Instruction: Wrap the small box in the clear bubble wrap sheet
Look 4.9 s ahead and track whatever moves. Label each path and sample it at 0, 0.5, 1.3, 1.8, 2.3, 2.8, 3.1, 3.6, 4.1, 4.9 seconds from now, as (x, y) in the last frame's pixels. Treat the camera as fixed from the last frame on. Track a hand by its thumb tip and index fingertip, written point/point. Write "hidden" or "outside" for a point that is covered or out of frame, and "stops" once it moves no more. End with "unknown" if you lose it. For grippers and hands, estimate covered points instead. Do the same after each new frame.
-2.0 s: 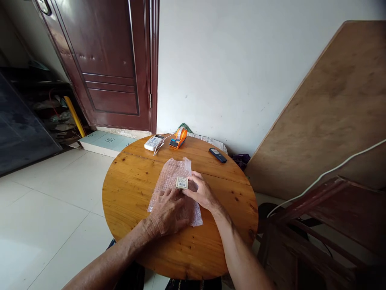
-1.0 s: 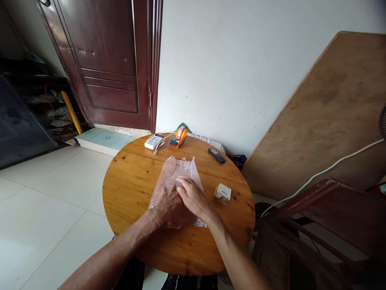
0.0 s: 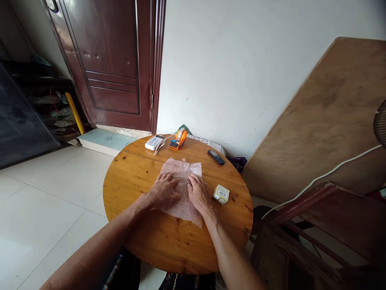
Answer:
small cream box with label: (221, 194) (221, 194) (221, 194) (221, 194) (221, 194) (192, 174) (196, 174) (183, 183) (177, 184) (179, 187)
left hand: (179, 197)/(179, 180) (175, 198)/(174, 181) (175, 203)/(176, 183) (189, 196)/(192, 178) (202, 207)/(198, 185) (201, 208)/(200, 182) (195, 201)/(195, 181) (175, 204)/(174, 177) (174, 206)/(174, 177) (160, 211)/(163, 211)
right hand: (190, 184)/(186, 177) (191, 184)/(186, 176) (194, 179)/(191, 177) (197, 177)/(192, 174) (211, 189)/(210, 177) (194, 176)/(193, 174) (197, 176)/(197, 175) (184, 191)/(186, 177) (182, 192)/(181, 177) (189, 185)/(189, 173)

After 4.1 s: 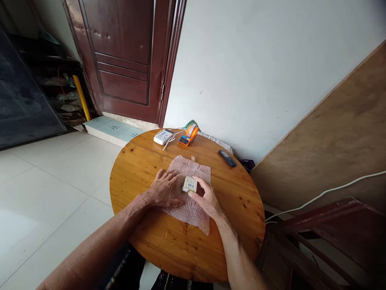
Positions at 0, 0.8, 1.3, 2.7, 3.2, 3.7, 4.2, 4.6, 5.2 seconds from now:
clear bubble wrap sheet: (188, 194) (187, 195) (195, 182) (191, 184) (189, 179) (187, 180) (183, 178) (186, 178) (198, 179)
left hand: (182, 206)/(183, 176) (168, 211)/(170, 211) (181, 178)/(183, 181) (185, 184)/(186, 185) (184, 184)/(184, 184) (179, 182)/(178, 175) (168, 184)/(164, 180) (175, 183)/(173, 182) (191, 193)/(194, 193)
right hand: (191, 192)/(191, 177) (200, 187)/(201, 174) (214, 186)/(205, 174) (200, 188)/(204, 193) (196, 190)/(192, 187) (187, 193)/(184, 188) (184, 192)/(181, 185) (181, 192)/(182, 189) (196, 191)/(191, 185)

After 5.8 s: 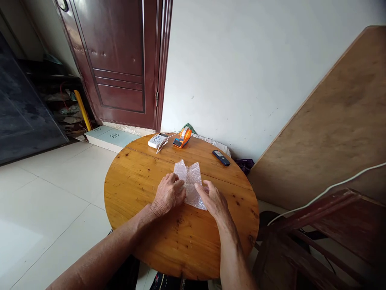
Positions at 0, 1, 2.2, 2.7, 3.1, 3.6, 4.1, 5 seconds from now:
clear bubble wrap sheet: (189, 184) (187, 181) (182, 174) (184, 177) (183, 176) (184, 175) (185, 181) (184, 189)
left hand: (182, 188)/(183, 187) (185, 188)/(185, 188) (182, 187)/(184, 179) (180, 190)/(186, 177) (180, 190)/(186, 186) (181, 191)/(186, 190) (181, 190)/(181, 183) (182, 188)/(184, 187)
right hand: (197, 184)/(201, 182) (191, 185)/(193, 185) (184, 195)/(182, 176) (190, 184)/(188, 174) (188, 183)/(185, 173) (184, 175)/(186, 174) (187, 183)/(186, 182) (183, 188)/(186, 189)

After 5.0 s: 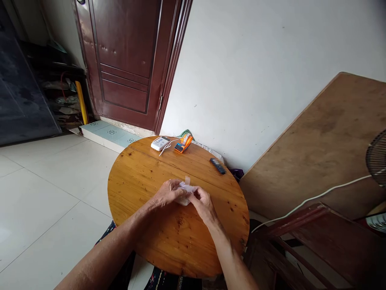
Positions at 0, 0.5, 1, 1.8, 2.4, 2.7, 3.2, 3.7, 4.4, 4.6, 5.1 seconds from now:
left hand: (185, 191)/(186, 191) (183, 191)/(180, 176) (185, 190)/(181, 175) (184, 189)/(182, 175) (184, 187)/(179, 176) (184, 187)/(180, 176) (183, 187)/(180, 177) (183, 186)/(181, 177) (182, 186)/(181, 177) (181, 185)/(181, 177) (177, 186)/(176, 182)
right hand: (185, 192)/(187, 192) (187, 186)/(187, 193) (187, 188)/(184, 187) (183, 192)/(187, 178) (184, 193)/(188, 180) (189, 183)/(187, 179) (187, 180)/(187, 175) (187, 181)/(185, 175) (186, 178)/(187, 175) (186, 182)/(184, 178) (187, 183)/(183, 179)

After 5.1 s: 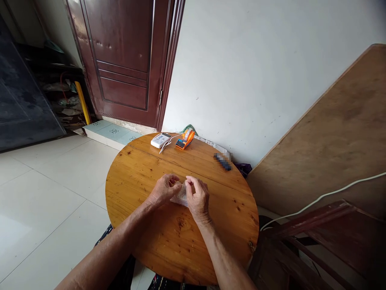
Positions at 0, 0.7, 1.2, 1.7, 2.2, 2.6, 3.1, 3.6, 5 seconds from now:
right hand: (189, 182)/(185, 178) (188, 183)/(184, 182) (186, 185)/(183, 186) (186, 187)/(181, 187) (188, 187)/(183, 187) (190, 186)/(185, 184) (194, 185)/(190, 181) (190, 187)/(184, 185) (187, 177)/(189, 171)

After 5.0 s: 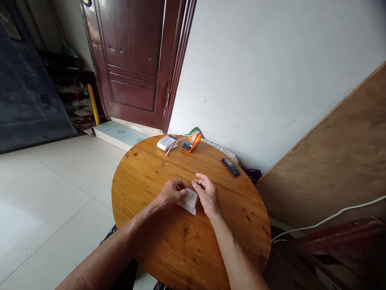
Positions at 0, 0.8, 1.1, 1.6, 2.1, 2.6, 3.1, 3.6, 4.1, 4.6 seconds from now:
right hand: (194, 182)/(195, 175) (196, 192)/(190, 189) (197, 191)/(193, 188) (194, 193)/(195, 179) (190, 193)/(192, 180) (190, 192)/(191, 180) (199, 190)/(197, 183) (194, 191)/(194, 183) (199, 183)/(196, 184) (203, 176)/(201, 178)

